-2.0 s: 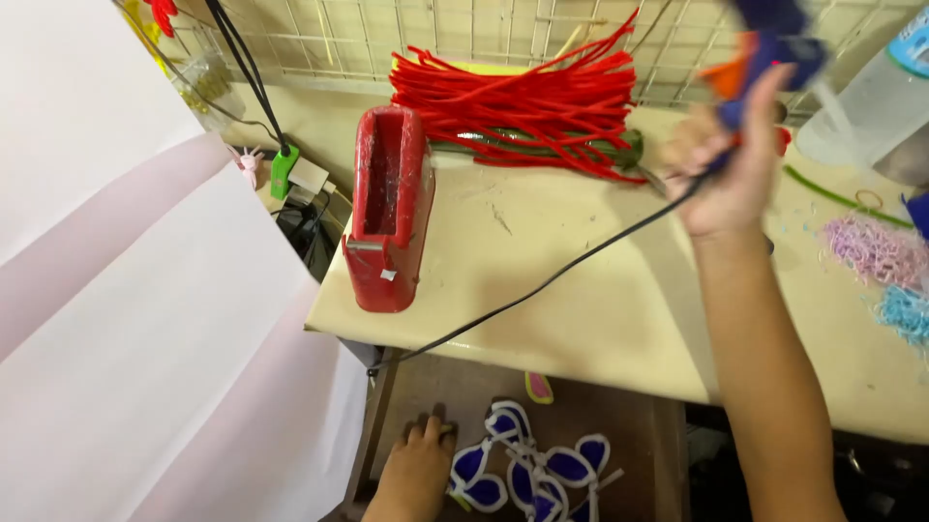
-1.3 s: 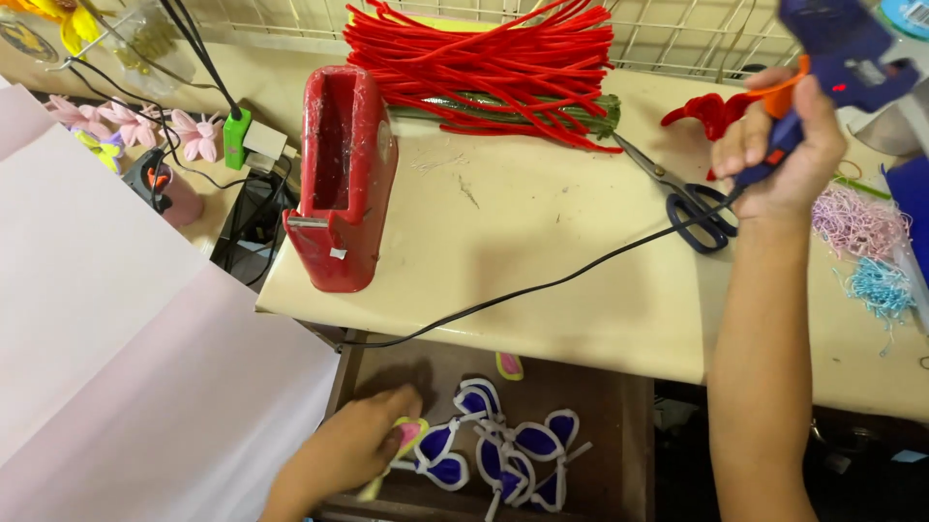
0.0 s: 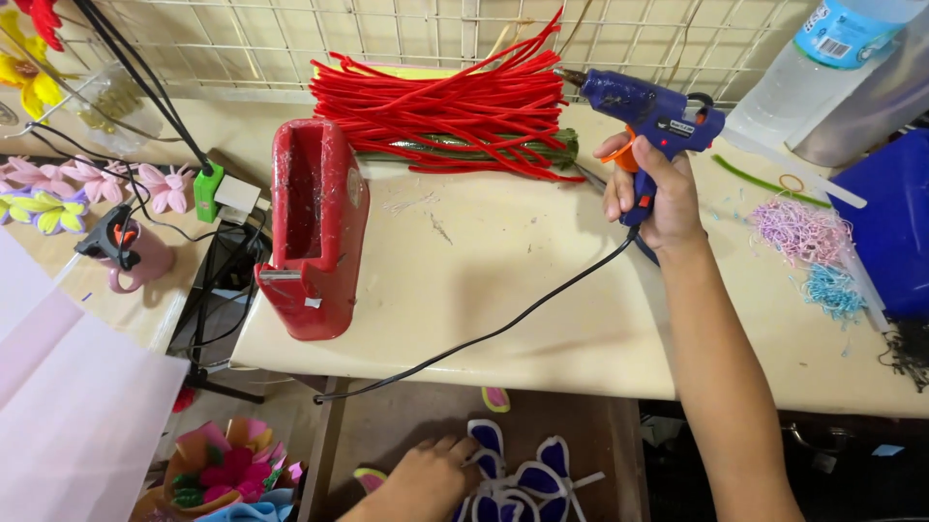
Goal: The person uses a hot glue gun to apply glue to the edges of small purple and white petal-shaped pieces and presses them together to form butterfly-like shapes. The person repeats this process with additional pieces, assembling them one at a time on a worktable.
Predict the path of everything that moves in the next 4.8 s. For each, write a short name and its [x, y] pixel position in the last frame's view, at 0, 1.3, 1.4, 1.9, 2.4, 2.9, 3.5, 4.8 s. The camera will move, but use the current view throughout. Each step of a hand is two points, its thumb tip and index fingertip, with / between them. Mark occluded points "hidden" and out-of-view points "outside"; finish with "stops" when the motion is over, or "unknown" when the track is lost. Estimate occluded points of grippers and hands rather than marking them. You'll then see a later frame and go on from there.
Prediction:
blue hot glue gun: [656, 123] [646, 124] [646, 122] [617, 124] [643, 127] [611, 144] [606, 146] [603, 153]
purple and white petal: hidden [481, 194] [510, 162] [472, 121] [460, 120] [470, 126] [464, 127] [480, 128]
left hand: [466, 485]/[476, 472] [473, 214]/[468, 198] [502, 183]/[500, 170] [485, 140]/[481, 130] [464, 133]/[460, 111] [468, 132]/[473, 127] [462, 131]/[466, 140] [472, 134]/[480, 132]
right hand: [638, 139]/[598, 156] [632, 139]/[597, 150] [629, 138]/[597, 146] [600, 142]/[570, 146] [654, 137]/[609, 166] [618, 158]/[576, 180] [610, 161]/[568, 183] [618, 153]/[583, 206]

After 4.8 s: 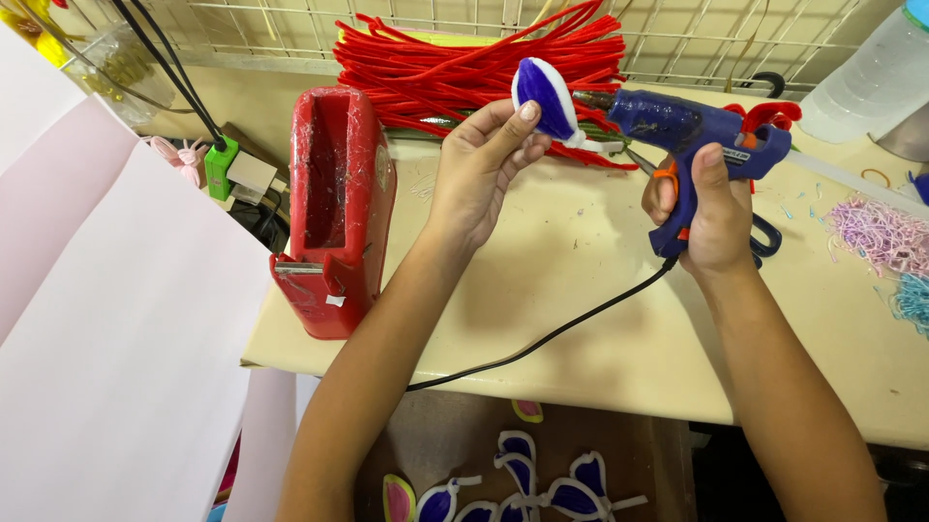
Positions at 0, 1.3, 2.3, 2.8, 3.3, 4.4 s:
blue hot glue gun: [697, 136] [687, 138] [670, 143] [670, 141] [673, 138] [721, 122]
purple and white petal: [546, 100] [528, 89] [500, 72] [487, 70] [685, 240] [579, 91]
left hand: [532, 108]/[539, 107] [513, 103]/[518, 98] [486, 89]/[491, 81] [471, 86]/[479, 79] [660, 219]/[670, 229] [557, 94]/[565, 100]
right hand: [720, 137]/[660, 202] [690, 147]/[674, 173] [666, 148]/[647, 162] [659, 170]/[626, 178] [634, 161]/[629, 162] [721, 129]/[666, 148]

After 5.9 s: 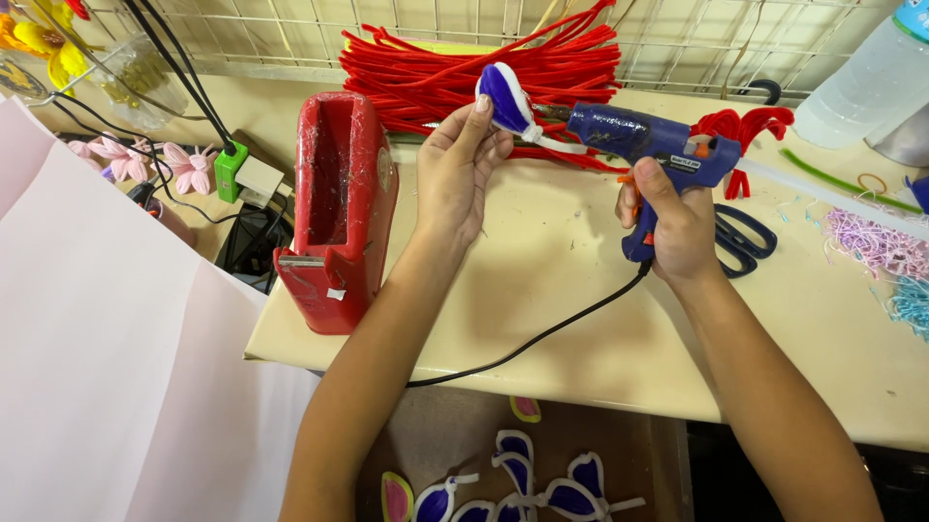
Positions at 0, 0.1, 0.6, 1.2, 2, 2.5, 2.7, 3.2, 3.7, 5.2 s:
blue hot glue gun: [656, 148] [655, 148] [642, 153] [646, 154] [655, 150] [679, 137] [679, 139] [353, 152] [320, 218] [335, 229]
purple and white petal: [505, 99] [502, 96] [484, 88] [497, 88] [524, 101] [526, 117] [519, 128] [535, 144] [550, 155] [537, 151]
purple and white petal: [514, 442] [514, 442] [514, 442] [514, 442] [514, 442] [514, 442] [514, 442] [514, 442] [514, 442] [564, 384]
left hand: [482, 103]/[496, 107] [479, 103]/[488, 107] [464, 97]/[475, 99] [482, 97]/[491, 96] [518, 118]/[518, 120] [523, 133]/[519, 141] [515, 128]/[513, 136] [521, 136]/[520, 127] [539, 158]/[542, 154] [527, 150]/[534, 158]
right hand: [640, 158]/[629, 184] [640, 161]/[636, 184] [627, 167]/[618, 200] [627, 169]/[613, 184] [633, 159]/[622, 168] [658, 149]/[640, 167] [692, 162]/[635, 167] [338, 178]/[376, 193] [288, 229]/[379, 262] [558, 405]/[548, 370]

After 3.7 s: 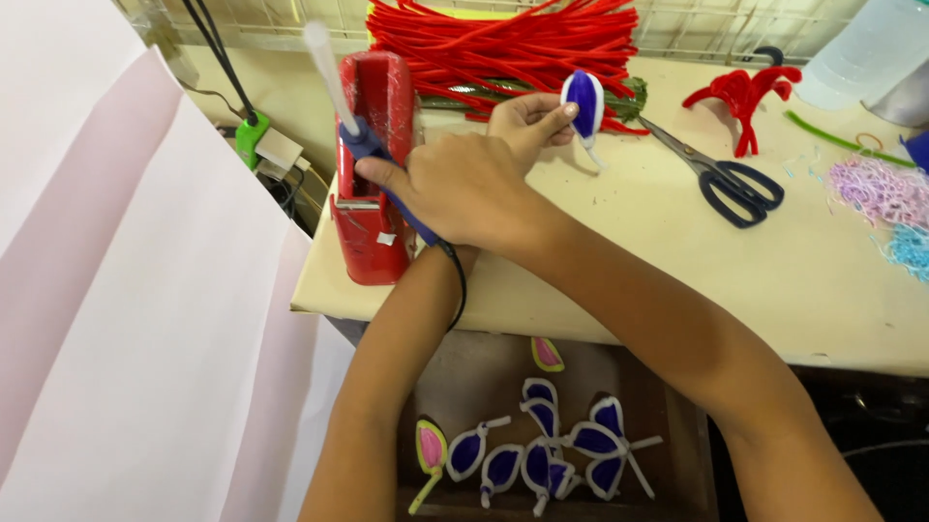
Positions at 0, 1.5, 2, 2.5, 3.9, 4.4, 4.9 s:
blue hot glue gun: [374, 162] [391, 174] stops
purple and white petal: [584, 104] [579, 95] [575, 79] [555, 75] [585, 80] [594, 84] [596, 86]
purple and white petal: [540, 391] [608, 309] [680, 68] [633, 124] [671, 75] [653, 85] [650, 85]
left hand: [575, 107]/[574, 105] [571, 93]/[575, 103] [565, 79]/[572, 88] [550, 78]/[554, 89] [584, 92]/[581, 90] [591, 99]/[589, 93] [596, 103]/[590, 95]
right hand: [363, 161]/[436, 200] [618, 311]/[605, 284] [679, 90]/[687, 60] [638, 142]/[631, 124] [665, 95]/[684, 76] [651, 103]/[669, 86] [648, 103]/[668, 87]

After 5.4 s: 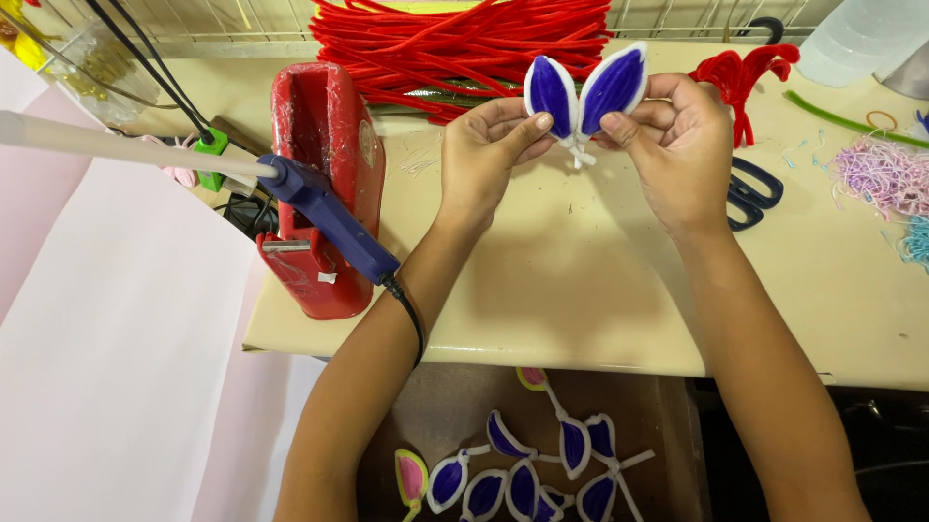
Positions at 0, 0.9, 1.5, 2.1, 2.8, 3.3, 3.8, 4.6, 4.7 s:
purple and white petal: [550, 97] [582, 130] [567, 101] [565, 95] [574, 115] [571, 114] [558, 97] [573, 113] [563, 108]
purple and white petal: [613, 88] [665, 126] [658, 103] [641, 104] [648, 126] [643, 121] [614, 100] [626, 120] [616, 111]
left hand: [549, 118]/[545, 107] [551, 136]/[566, 142] [560, 128]/[557, 119] [553, 118]/[557, 97] [559, 118]/[566, 115] [558, 121]/[560, 112] [559, 126]/[551, 120] [565, 144]/[561, 130] [559, 141]/[554, 122]
right hand: [601, 114]/[621, 96] [639, 117]/[667, 121] [626, 115]/[653, 102] [614, 117]/[632, 100] [622, 119]/[641, 125] [618, 118]/[637, 122] [592, 129]/[604, 96] outside outside

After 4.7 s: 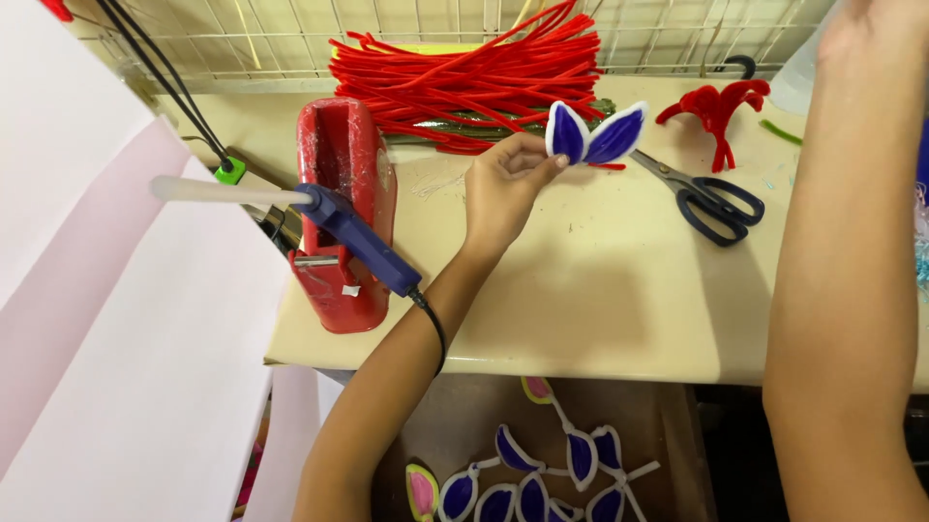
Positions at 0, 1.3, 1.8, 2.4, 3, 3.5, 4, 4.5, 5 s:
purple and white petal: [566, 133] [591, 158] [571, 118] [595, 157] [593, 157] [564, 125] stops
purple and white petal: [614, 136] [655, 177] [628, 124] [656, 169] [654, 165] [617, 122] [612, 123] [615, 122] [621, 120]
left hand: [563, 163]/[558, 146] [577, 157]/[589, 158] [565, 146]/[564, 127] [585, 163]/[592, 163] [585, 165]/[590, 164] [566, 153]/[558, 146] stops
right hand: [686, 33]/[690, 33] [616, 156]/[625, 158] [602, 141]/[605, 130] [624, 149]/[627, 151] [620, 151]/[624, 154] [595, 144]/[599, 132] stops

